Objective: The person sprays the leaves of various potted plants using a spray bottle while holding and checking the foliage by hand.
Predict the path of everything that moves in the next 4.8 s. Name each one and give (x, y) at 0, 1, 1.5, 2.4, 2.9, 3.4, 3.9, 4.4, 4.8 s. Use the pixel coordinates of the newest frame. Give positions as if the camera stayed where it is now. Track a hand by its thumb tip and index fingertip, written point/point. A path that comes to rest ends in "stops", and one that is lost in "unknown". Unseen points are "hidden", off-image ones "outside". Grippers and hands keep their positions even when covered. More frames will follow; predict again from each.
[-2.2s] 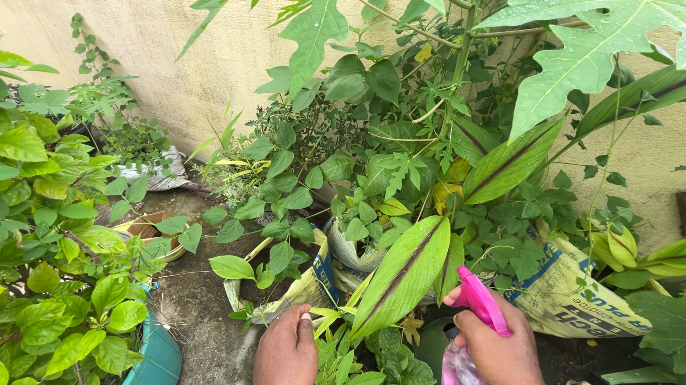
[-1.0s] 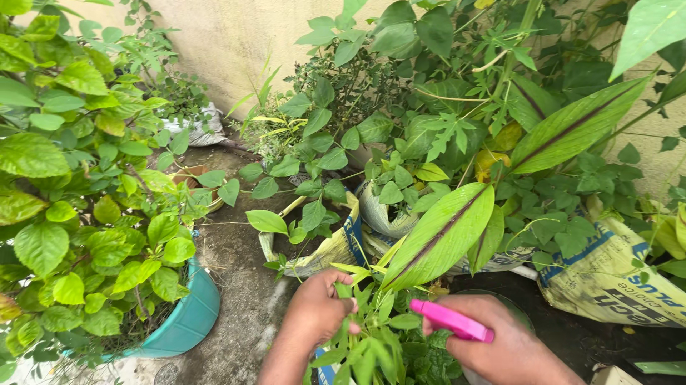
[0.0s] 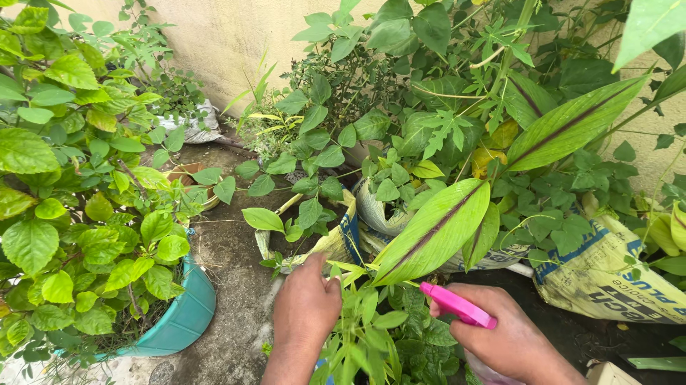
pink spray bottle: (472, 323) (486, 313) stops
left hand: (335, 283)/(323, 260) (368, 288)/(352, 259) (369, 290)/(353, 259) (370, 291)/(355, 257) stops
right hand: (454, 326)/(433, 301) (468, 292)/(458, 273) (468, 292)/(459, 273) (466, 291)/(458, 272) (466, 291)/(457, 272) (466, 292)/(458, 269) (466, 293)/(458, 273) stops

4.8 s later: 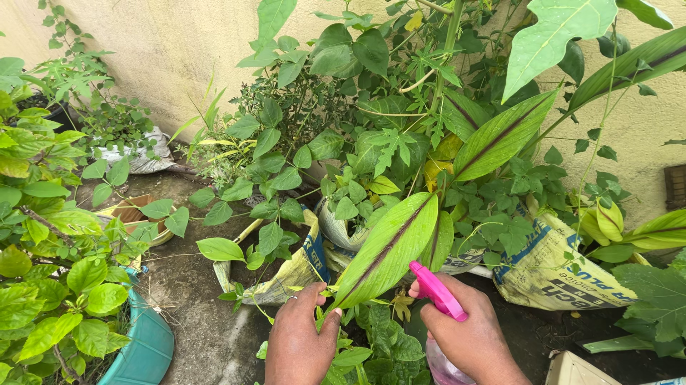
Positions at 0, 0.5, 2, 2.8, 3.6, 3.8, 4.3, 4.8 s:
pink spray bottle: (444, 325) (443, 326) (492, 326) (448, 353) (411, 372) (424, 358) (431, 357) (424, 360)
left hand: (337, 316)/(321, 282) (337, 315)/(322, 281) (337, 313)/(316, 280) outside/(303, 351) (307, 341)/(305, 331) (294, 308)/(289, 302) (305, 330)/(282, 337) (259, 297)/(263, 313)
right hand: (423, 306)/(415, 288) (422, 305)/(415, 287) (477, 291)/(470, 275) (423, 354)/(421, 347) (395, 381)/(373, 366) (398, 354)/(381, 330) (402, 336)/(392, 320) (396, 340)/(383, 323)

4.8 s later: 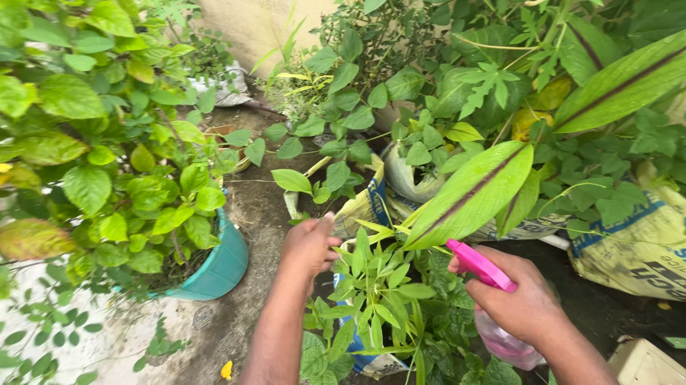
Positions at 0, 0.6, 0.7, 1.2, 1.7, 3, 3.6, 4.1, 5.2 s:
pink spray bottle: (496, 307) (474, 332) (460, 336) (366, 356) (364, 343) (366, 355) (427, 323) (519, 325) (531, 310)
left hand: (330, 225)/(330, 241) (312, 273)/(320, 293) (319, 280)/(325, 289) (331, 295)/(336, 303) (321, 285)/(325, 291) (309, 283)/(320, 293) (325, 281)/(306, 278) (355, 242)/(358, 257) (371, 241)/(373, 248)
right hand: (468, 283)/(455, 266) (444, 318)/(420, 294) (426, 326)/(403, 300) (347, 365)/(338, 354) (352, 344)/(345, 316) (348, 345)/(341, 324) (400, 302)/(386, 281) (478, 296)/(470, 287) (505, 277)/(495, 268)

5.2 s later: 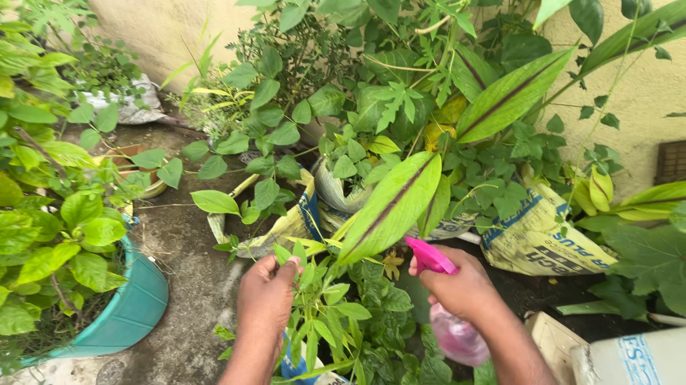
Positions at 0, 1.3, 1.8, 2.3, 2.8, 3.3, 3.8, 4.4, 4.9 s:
pink spray bottle: (448, 303) outside outside (452, 329) (417, 301) (415, 300) (417, 312) (415, 312) (427, 318)
left hand: (295, 260)/(299, 266) (307, 260)/(305, 264) (323, 263)/(316, 256) (315, 269)/(281, 238) (311, 298)/(283, 246) (308, 310)/(278, 251) (273, 295)/(251, 239) (292, 284)/(258, 234) (306, 273)/(268, 220)
right hand: (423, 276)/(414, 268) outside outside (431, 307)/(419, 294) (397, 278)/(385, 263) (398, 285)/(388, 269) (393, 294)/(386, 281) (391, 293)/(387, 280) (403, 293)/(398, 284)

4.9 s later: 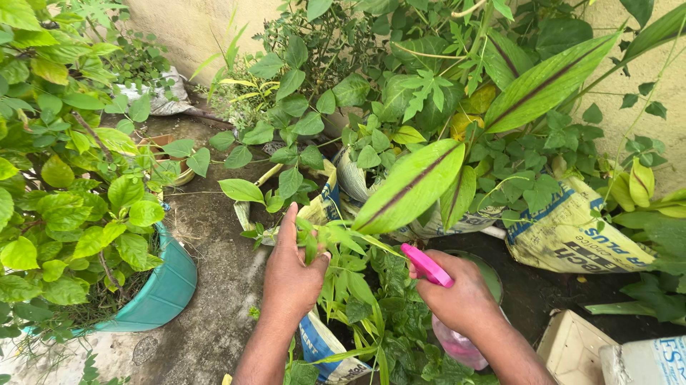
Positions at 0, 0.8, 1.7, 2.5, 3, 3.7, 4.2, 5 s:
pink spray bottle: (447, 307) (429, 319) hidden (423, 252) (421, 253) (452, 240) (448, 238) (443, 241)
left hand: (327, 257)/(292, 205) (322, 256)/(286, 202) (312, 233)/(254, 194) (299, 233)/(252, 194) (296, 237)/(258, 198) (286, 229)/(251, 201) (275, 234)/(250, 204) (294, 237)/(269, 207)
right hand: (423, 281)/(418, 272) (399, 305)/(398, 297) unknown

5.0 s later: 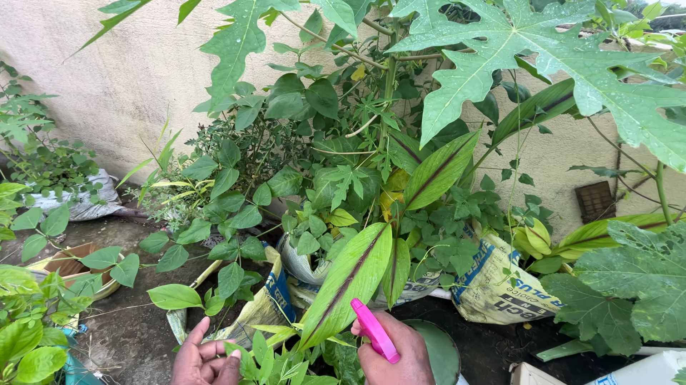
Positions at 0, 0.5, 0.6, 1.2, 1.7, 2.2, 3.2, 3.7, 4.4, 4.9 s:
pink spray bottle: (376, 337) (373, 339) (372, 341) (368, 343) (372, 371) (367, 371) (362, 376) (362, 377) (346, 383) outside
left hand: (232, 353)/(203, 323) (239, 353)/(222, 337) (243, 353)/(227, 346) (259, 349)/(262, 381) (254, 371)/(253, 369) (270, 371)/(264, 368) (272, 374)/(259, 376) (255, 368)/(229, 332) (275, 383)/(265, 376) (276, 380)/(263, 376)
right hand: (369, 348)/(359, 326) (364, 350)/(356, 329) (363, 351)/(356, 333) (359, 354)/(351, 338) (351, 353)/(345, 333) (348, 355)/(341, 339) (347, 363)/(337, 341) (348, 365)/(338, 342) outside/(318, 359) outside

